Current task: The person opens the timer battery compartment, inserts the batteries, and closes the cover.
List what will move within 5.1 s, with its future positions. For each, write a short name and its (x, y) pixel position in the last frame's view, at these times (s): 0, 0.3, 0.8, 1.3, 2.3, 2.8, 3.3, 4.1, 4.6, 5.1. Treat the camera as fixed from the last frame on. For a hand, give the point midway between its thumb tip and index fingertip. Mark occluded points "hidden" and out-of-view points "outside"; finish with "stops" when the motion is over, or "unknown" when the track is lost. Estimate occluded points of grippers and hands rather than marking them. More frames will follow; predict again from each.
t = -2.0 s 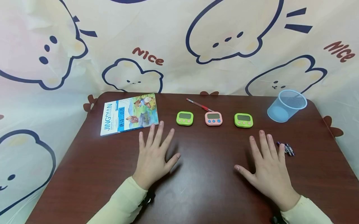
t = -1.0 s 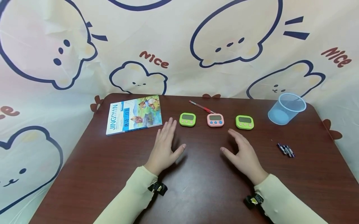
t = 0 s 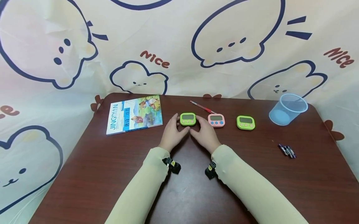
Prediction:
green digital timer: (188, 119) (188, 119) (188, 121) (194, 128) (214, 157) (214, 159) (213, 155) (213, 154) (210, 158) (208, 154)
left hand: (179, 121) (181, 119) (181, 120) (186, 128) (205, 156) (205, 158) (204, 156) (207, 154) (209, 156) (205, 152)
right hand: (189, 122) (188, 119) (189, 120) (195, 129) (216, 159) (217, 160) (213, 155) (208, 155) (205, 157) (204, 158)

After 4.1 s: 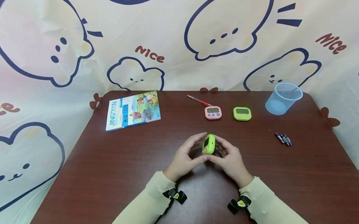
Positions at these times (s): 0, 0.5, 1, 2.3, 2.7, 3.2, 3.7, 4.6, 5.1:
green battery cover: hidden hidden hidden (212, 144) (213, 142) (215, 143) (213, 140) (206, 132) (205, 135)
left hand: (203, 145) (206, 147) (202, 143) (192, 139) (192, 140) (198, 144) (197, 143) (193, 140) (195, 142)
right hand: (205, 146) (202, 149) (201, 149) (213, 142) (211, 143) (207, 146) stops

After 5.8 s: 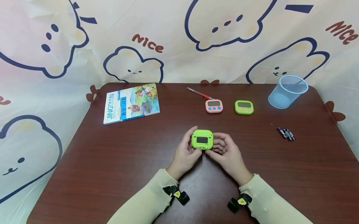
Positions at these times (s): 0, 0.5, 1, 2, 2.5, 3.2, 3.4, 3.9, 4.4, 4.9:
green digital timer: (203, 139) (208, 147) (206, 150) (205, 152) (208, 150) (206, 145) (205, 144) stops
green battery cover: (203, 133) (208, 140) (206, 143) (204, 141) (210, 138) (236, 137) (235, 139) stops
left hand: (195, 138) (201, 142) (204, 143) (204, 143) (206, 148) (200, 143) (199, 141) stops
right hand: (206, 143) (207, 141) (204, 144) (207, 142) (211, 141) (238, 140) (237, 141) (236, 138) (260, 127) (293, 130)

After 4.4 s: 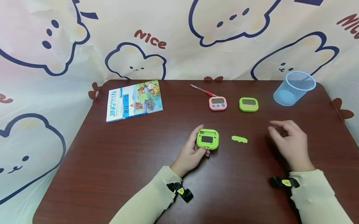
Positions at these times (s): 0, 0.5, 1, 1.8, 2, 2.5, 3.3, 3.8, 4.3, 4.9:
small dark battery: (296, 132) (296, 132) (303, 129) (248, 129) (235, 132) (219, 138) (213, 139) (212, 132) (211, 132) (212, 136)
left hand: (200, 136) (202, 138) (203, 138) (206, 142) (207, 142) (207, 142) (206, 142) (201, 134) (203, 135) (206, 136)
right hand: (266, 125) (299, 129) (303, 133) (245, 132) (232, 133) (217, 137) (215, 138) (214, 133) (214, 134) (223, 132)

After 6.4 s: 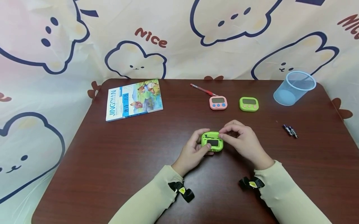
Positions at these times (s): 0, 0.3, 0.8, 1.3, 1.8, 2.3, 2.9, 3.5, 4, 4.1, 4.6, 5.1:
green digital timer: (212, 142) (212, 143) (211, 142) (211, 142) (209, 141) (211, 143) (213, 141) (210, 137) (212, 135) stops
left hand: (207, 137) (205, 136) (204, 133) (204, 134) (202, 133) (203, 134) (208, 141) (202, 136) (201, 135) (200, 133) (195, 131) (199, 134)
right hand: (215, 134) (213, 133) (212, 135) (212, 136) (208, 138) (205, 144) (207, 140) (210, 138) (212, 136) (213, 136) (217, 135) (212, 136)

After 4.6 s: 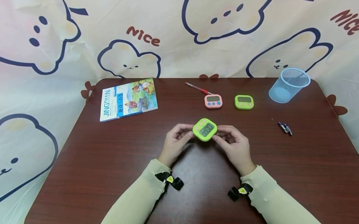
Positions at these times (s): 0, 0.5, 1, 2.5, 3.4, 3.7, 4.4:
green digital timer: (205, 129) (206, 132) (206, 133) (195, 118) (181, 100) stops
left hand: (190, 131) (194, 133) (196, 134) (185, 120) (172, 101) stops
right hand: (211, 134) (207, 135) (206, 136) (198, 120) (183, 100) (184, 100) (191, 106)

